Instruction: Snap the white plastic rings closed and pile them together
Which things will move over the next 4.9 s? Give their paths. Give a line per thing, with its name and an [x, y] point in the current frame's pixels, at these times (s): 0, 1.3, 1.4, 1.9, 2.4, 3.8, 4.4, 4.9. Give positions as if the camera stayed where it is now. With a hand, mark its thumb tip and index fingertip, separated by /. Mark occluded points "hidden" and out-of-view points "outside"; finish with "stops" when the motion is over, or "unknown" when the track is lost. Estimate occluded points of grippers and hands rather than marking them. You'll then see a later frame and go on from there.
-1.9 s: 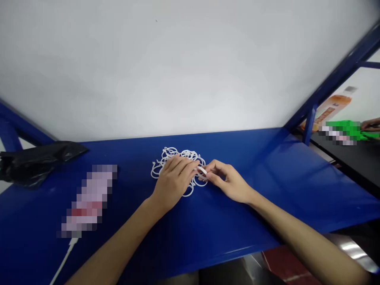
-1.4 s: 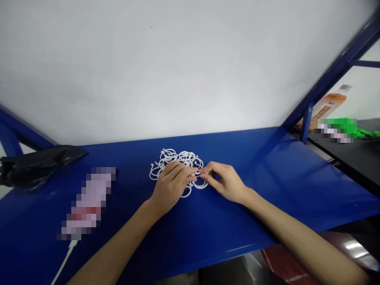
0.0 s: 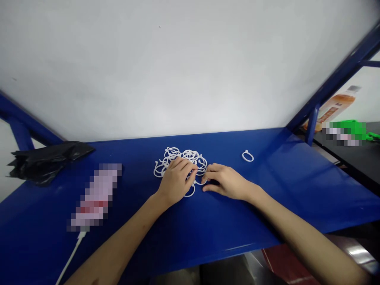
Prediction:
white plastic ring: [201, 180] [205, 179] [206, 180] [220, 159] [243, 150] stops
white plastic ring: hidden hidden hidden hidden hidden [211, 177] [211, 176] [249, 147]
left hand: [195, 170]/[197, 171] [197, 170]/[193, 174] [197, 171]/[191, 176] [201, 176]/[201, 170] [198, 179]/[200, 180] [200, 174]/[196, 175] [200, 173]/[198, 171] [199, 179]/[199, 178]
right hand: [203, 190]/[203, 185] [208, 173]/[204, 175] [208, 174]/[204, 177] [222, 154]/[217, 154] [249, 144]/[250, 141] [209, 172]/[207, 173] [208, 172]/[204, 174] [251, 143]/[249, 145]

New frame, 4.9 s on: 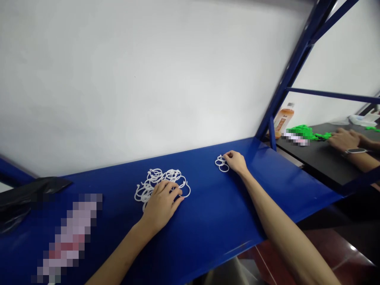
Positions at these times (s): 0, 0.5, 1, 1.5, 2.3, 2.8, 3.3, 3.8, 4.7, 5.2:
white plastic ring: hidden [184, 185] [188, 191] [187, 195] [189, 187] [221, 156] [219, 155] stops
white plastic ring: hidden hidden hidden hidden hidden hidden [180, 184] [183, 184] [185, 199] [191, 181]
left hand: [181, 195]/[181, 195] [179, 191]/[179, 189] [180, 193]/[181, 180] [177, 193]/[185, 187] [178, 188]/[180, 182] [178, 193]/[180, 192] [177, 190]/[179, 192] [177, 191]/[181, 192] [177, 190]/[182, 185] [179, 189]/[180, 177]
right hand: [226, 155]/[225, 156] [198, 168]/[198, 169] [190, 188]/[188, 187] [186, 190]/[187, 191] [188, 184]/[185, 186] [225, 155]/[221, 154] [225, 153]/[219, 153] [189, 189]/[179, 181] [184, 193]/[185, 196] [192, 176]/[192, 177]

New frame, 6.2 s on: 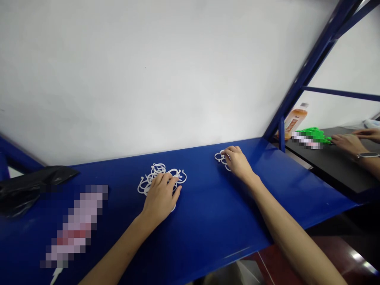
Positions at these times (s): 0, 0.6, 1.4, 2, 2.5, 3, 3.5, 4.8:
white plastic ring: [181, 177] [189, 183] [194, 192] [194, 189] [194, 192] [195, 194] [215, 165] [219, 162]
left hand: [179, 185]/[180, 180] [177, 184]/[175, 188] [185, 187]/[188, 183] [185, 188]/[186, 188] [184, 188]/[186, 182] [184, 190]/[187, 189] [179, 188]/[184, 182] [181, 186]/[185, 184]
right hand: [226, 155]/[220, 155] [190, 188]/[191, 183] [193, 186]/[192, 185] [191, 186]/[189, 181] [192, 186]/[192, 190] [192, 188]/[193, 193] [214, 160]/[213, 162] [235, 148]/[237, 131]

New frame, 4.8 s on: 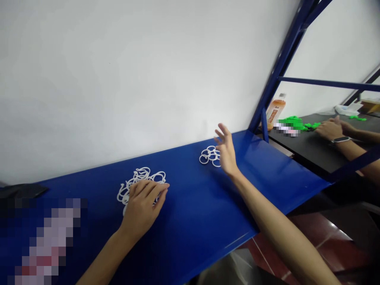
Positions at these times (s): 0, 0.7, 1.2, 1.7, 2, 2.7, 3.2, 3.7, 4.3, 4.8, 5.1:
white plastic ring: hidden hidden hidden hidden [171, 188] [171, 191] [175, 203] [211, 153] [211, 154] [210, 157] [210, 157]
left hand: [164, 189]/[169, 186] [165, 188]/[168, 185] [164, 188]/[167, 185] [165, 189]/[170, 187] [169, 194]/[174, 190] [167, 192]/[170, 188] [166, 194]/[168, 195] [163, 190]/[166, 184] [163, 187]/[166, 183] [167, 189]/[171, 182] [170, 191]/[170, 177]
right hand: [217, 144]/[218, 126] [232, 140]/[229, 130] [232, 140]/[235, 140] [212, 146]/[209, 148] [171, 204]/[171, 195] [174, 195]/[173, 192] [173, 199]/[173, 203] [211, 151]/[208, 151] [209, 149]/[208, 150] [177, 185]/[174, 179] [179, 180]/[177, 180]

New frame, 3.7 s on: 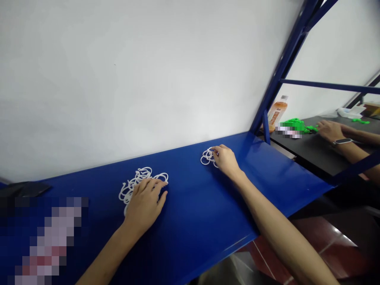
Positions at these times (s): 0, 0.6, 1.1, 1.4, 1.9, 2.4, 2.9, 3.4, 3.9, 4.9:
white plastic ring: hidden hidden [172, 184] [178, 183] [186, 180] [180, 189] [176, 195] [180, 192] [178, 194] [185, 172]
left hand: [165, 191]/[167, 184] [165, 187]/[168, 183] [168, 189]/[173, 182] [172, 191]/[172, 178] [171, 193]/[171, 193] [171, 189]/[173, 181] [165, 188]/[172, 189] [168, 188]/[170, 187] [165, 188]/[169, 182] [171, 188]/[170, 181]
right hand: [213, 152]/[210, 152] [211, 150]/[209, 151] [179, 185]/[175, 179] [180, 181]/[179, 180] [185, 176]/[184, 179] [179, 182]/[179, 183] [173, 191]/[176, 192] [176, 185]/[177, 188] [176, 188]/[179, 190] [183, 174]/[179, 175]

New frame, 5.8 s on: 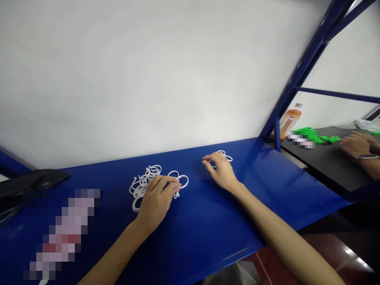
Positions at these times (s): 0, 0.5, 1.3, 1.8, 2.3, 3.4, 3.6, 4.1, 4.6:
white plastic ring: [182, 181] [189, 188] [189, 193] [229, 154] [226, 155] hidden hidden hidden hidden
white plastic ring: hidden hidden [178, 188] [179, 188] [178, 184] [186, 193] [186, 200] [190, 187] [226, 156]
white plastic ring: [173, 176] [173, 176] [173, 176] [173, 176] [173, 176] [173, 176] [173, 176] [173, 176] [179, 194]
left hand: [177, 186]/[181, 185] [179, 188]/[184, 181] [178, 188]/[179, 182] [174, 193]/[178, 193] [176, 190]/[178, 192] [181, 190]/[178, 184] [180, 190]/[180, 192] [182, 191]/[181, 180] [181, 197]/[187, 188]
right hand: [204, 161]/[203, 161] [191, 182]/[190, 182] [188, 189]/[188, 191] [229, 151]/[227, 151] [225, 150]/[224, 150] [186, 189]/[185, 189] [185, 195]/[184, 195] [190, 181]/[185, 182] [227, 151]/[225, 151]

